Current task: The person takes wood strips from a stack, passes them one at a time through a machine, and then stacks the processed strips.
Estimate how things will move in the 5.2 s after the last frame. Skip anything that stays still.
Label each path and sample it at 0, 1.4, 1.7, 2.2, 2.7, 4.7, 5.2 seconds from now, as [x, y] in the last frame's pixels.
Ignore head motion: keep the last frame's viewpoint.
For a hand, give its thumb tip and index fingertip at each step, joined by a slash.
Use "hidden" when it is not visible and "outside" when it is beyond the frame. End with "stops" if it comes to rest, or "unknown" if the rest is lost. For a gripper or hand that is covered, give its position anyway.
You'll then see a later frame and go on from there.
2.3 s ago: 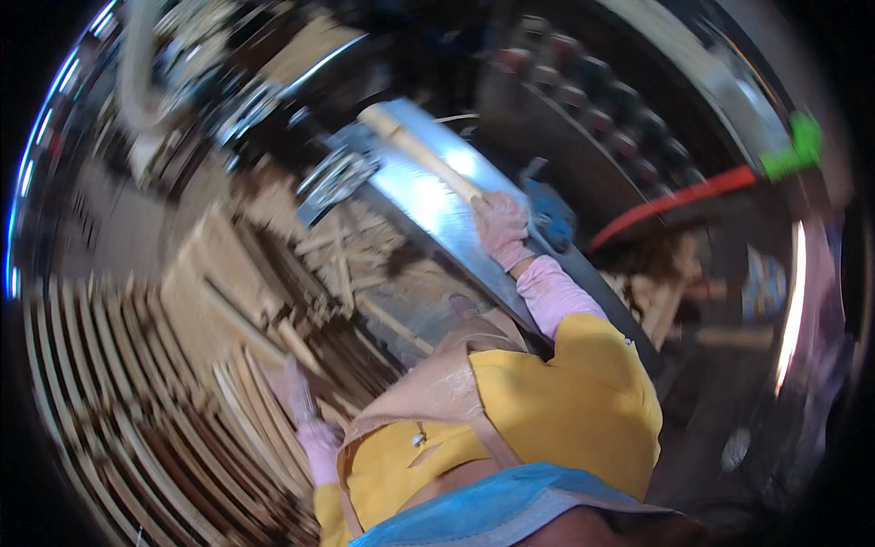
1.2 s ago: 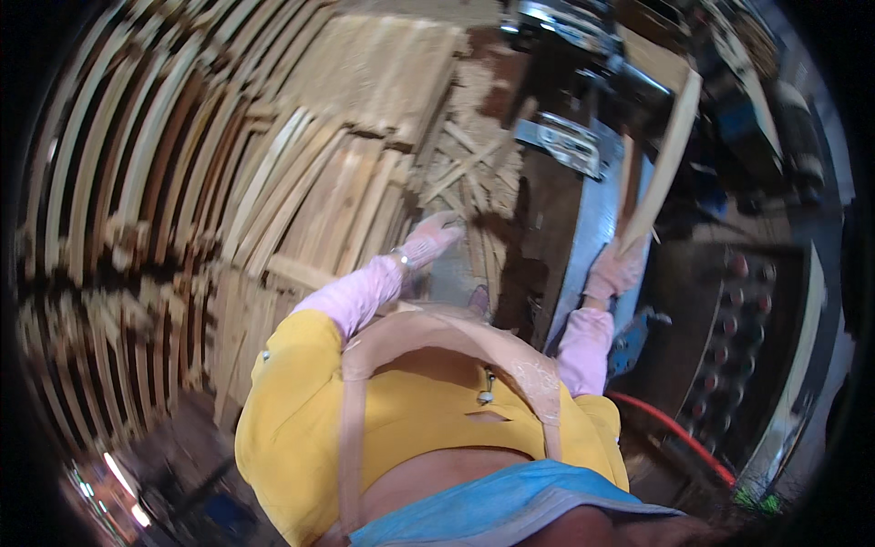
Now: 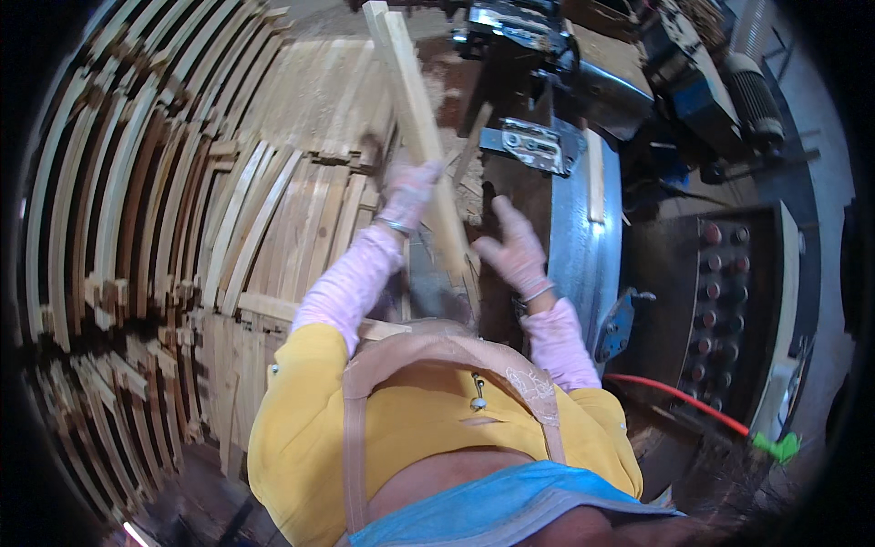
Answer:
curved wood strip: [407, 137] [595, 174] [595, 174] hidden hidden hidden hidden
pale curved wood strip: [427, 144] [642, 157] [614, 188] [597, 197] [599, 165] hidden hidden
straight wood strip: [321, 317] [324, 320] [332, 286] [372, 179] [525, 195] hidden hidden
brown wood strip: hidden hidden hidden [385, 180] [562, 177] hidden hidden
tan wood strip: hidden hidden hidden hidden hidden [381, 145] [617, 248]
left hand: [442, 167]/[437, 165] [309, 326]/[313, 310] [319, 303]/[312, 286] [375, 202]/[358, 195] [510, 193]/[524, 196] [379, 175]/[372, 165] [248, 210]/[228, 213]
right hand: [481, 242]/[500, 202] [600, 229]/[624, 224] [583, 264]/[604, 256] [590, 254]/[607, 246] [533, 253]/[562, 227] [428, 192]/[424, 183] [603, 292]/[620, 280]

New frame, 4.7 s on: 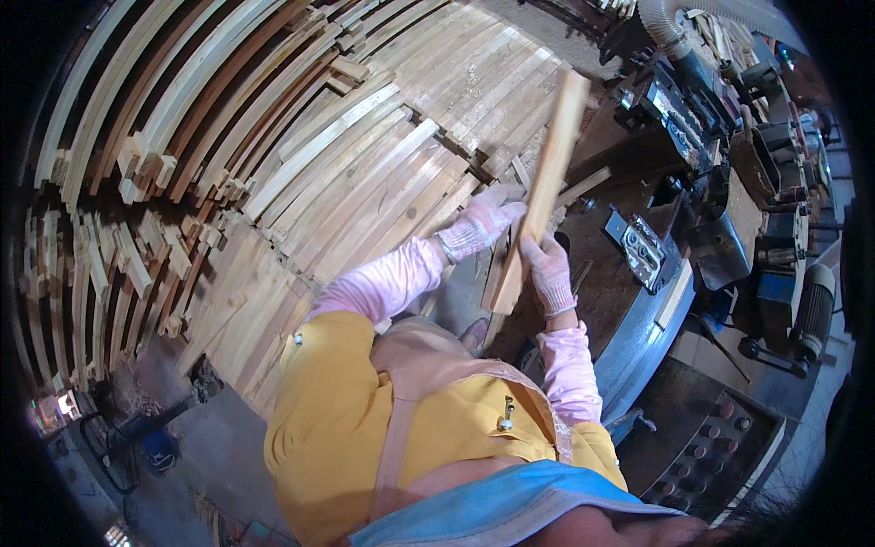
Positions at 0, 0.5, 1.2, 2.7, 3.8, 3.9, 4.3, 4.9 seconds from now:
tan wood strip: [544, 189] [649, 366] [681, 290] hidden hidden hidden hidden hidden
pale wood strip: hidden hidden [544, 204] [649, 328] hidden hidden hidden hidden
knotted wood strip: hidden hidden hidden hidden [647, 348] [660, 325] [669, 306] hidden
pale wood strip: hidden hidden hidden hidden [399, 186] [392, 187] [483, 209] [658, 324]
left hand: [504, 197]/[497, 180] [339, 143]/[314, 133] [546, 217]/[533, 218] [340, 221]/[331, 214] [390, 237]/[364, 207] [375, 239]/[356, 211] [470, 228]/[468, 231] [365, 225]/[354, 209]
right hand: [540, 241]/[540, 230] [618, 395]/[635, 393] [519, 273]/[548, 240] [620, 370]/[635, 367] [609, 388]/[627, 381] [620, 370]/[636, 364] [617, 271]/[620, 262] [618, 373]/[636, 365]

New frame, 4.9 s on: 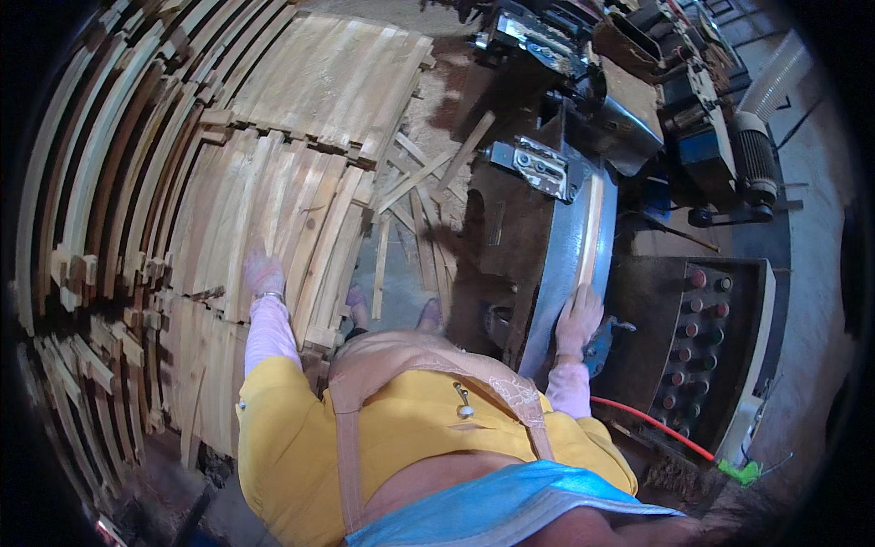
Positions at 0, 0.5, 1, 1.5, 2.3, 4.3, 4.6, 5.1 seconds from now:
pale wood strip: [591, 235] [590, 207] hidden hidden hidden hidden hidden hidden
pale wood strip: [271, 212] [432, 168] [592, 232] [584, 219] hidden hidden hidden hidden
curved wood strip: hidden hidden [257, 218] [404, 195] [597, 216] hidden hidden hidden
left hand: [279, 250]/[265, 239] [418, 200]/[423, 191] [257, 249]/[250, 251] [388, 238]/[390, 228] [211, 319]/[194, 296] unknown
right hand: [572, 298]/[587, 283] [456, 207]/[451, 206] [581, 276]/[585, 271] [435, 218]/[430, 217] [552, 200]/[564, 188] unknown

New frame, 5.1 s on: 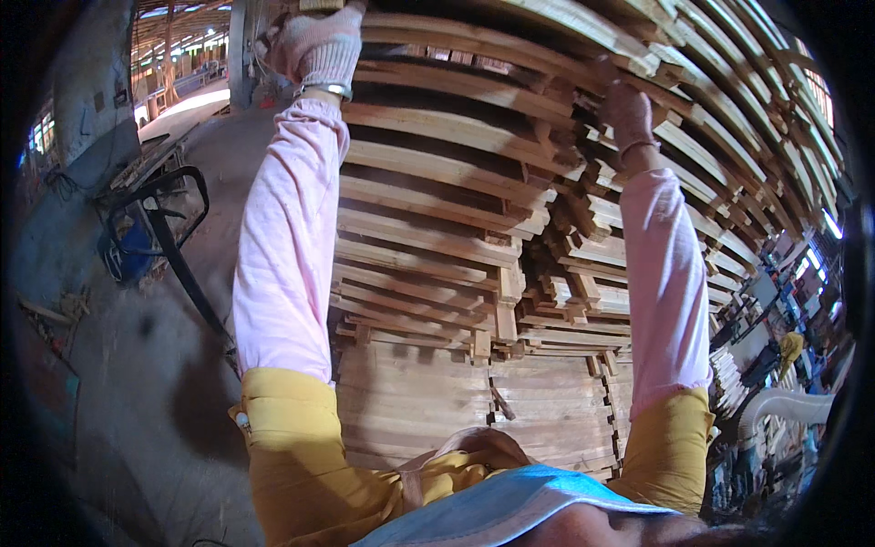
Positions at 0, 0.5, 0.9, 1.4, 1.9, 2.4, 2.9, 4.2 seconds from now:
bundle of curved wood strips: [485, 19] outside [474, 17] outside [711, 215] [620, 429] [634, 461] [634, 461]
left hand: [355, 9]/[306, 25] [239, 35]/[273, 7] [318, 50]/[299, 54] [264, 48]/[275, 21] [318, 324]/[216, 278] [525, 523]/[522, 513] [545, 532]/[541, 518] [572, 442]/[574, 428]
right hand: [607, 99]/[610, 83] [664, 101]/[657, 96] [607, 91]/[613, 85] [653, 135]/[656, 123] [710, 340]/[725, 326] [648, 471]/[648, 459] [595, 509]/[595, 504] [537, 522]/[536, 518]

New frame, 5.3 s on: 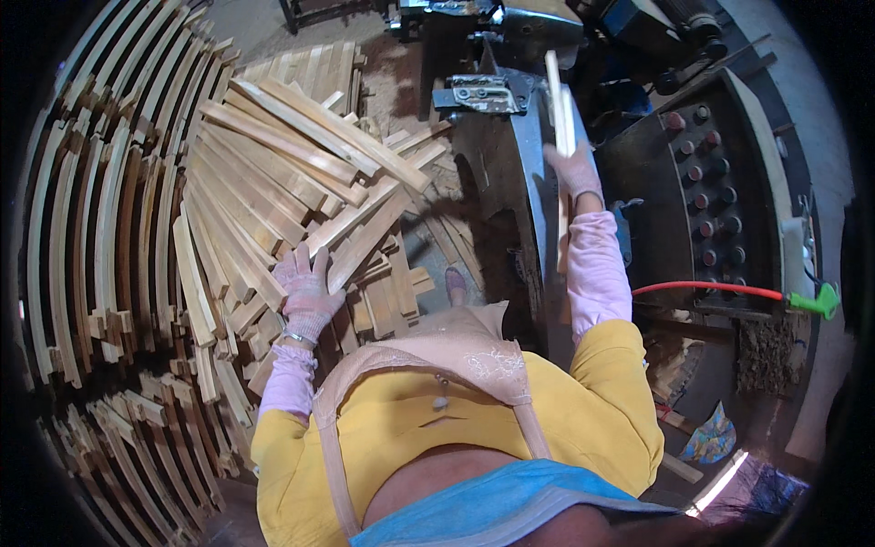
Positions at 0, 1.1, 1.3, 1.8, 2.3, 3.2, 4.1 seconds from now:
tan wood strip: [366, 238] [540, 96] [549, 178] [544, 101] [537, 80] hidden hidden
tan wood strip: [349, 134] [349, 134] [349, 134] [329, 120] [391, 135] [538, 91] hidden
pale wood strip: hidden hidden hidden [307, 92] [307, 92] [384, 107] [539, 76]
left hand: [340, 298]/[322, 252] [423, 206]/[416, 169] [429, 208]/[435, 171] [420, 193]/[431, 166] [476, 243]/[482, 227] [463, 225]/[475, 207] [386, 259]/[370, 214]
right hand: [547, 158]/[568, 153] [555, 170]/[569, 153] [568, 263]/[577, 246] [552, 144]/[552, 140] [432, 200]/[430, 193] [417, 175]/[411, 175] [538, 119]/[543, 114]

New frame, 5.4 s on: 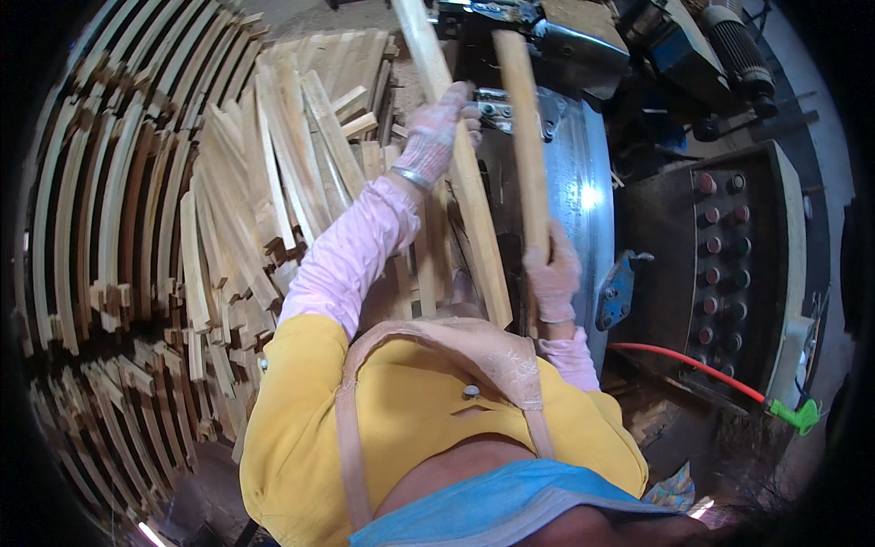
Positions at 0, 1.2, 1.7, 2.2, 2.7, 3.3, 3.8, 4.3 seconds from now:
long pale wood strip: [461, 157] [580, 194] [578, 122] [578, 132] hidden hidden hidden hidden
knotted pale wood strip: [332, 134] [332, 134] [331, 123] [336, 136] [347, 175] [576, 209] [576, 134] hidden
tan wood strip: hidden hidden hidden hidden [304, 131] [362, 178] [463, 148] [579, 173]
left hand: [453, 85]/[459, 95] [381, 173]/[345, 154] [357, 170]/[335, 150] [353, 170]/[323, 157] [334, 185]/[315, 169] [365, 196]/[363, 174] [460, 173]/[458, 155] [417, 237]/[416, 234]
right hand: [530, 245]/[547, 223] [574, 286]/[586, 268] [574, 149]/[574, 139] [390, 241]/[396, 226] [377, 235]/[385, 226] [572, 289]/[579, 288] [478, 230]/[479, 215] [575, 246]/[581, 230]

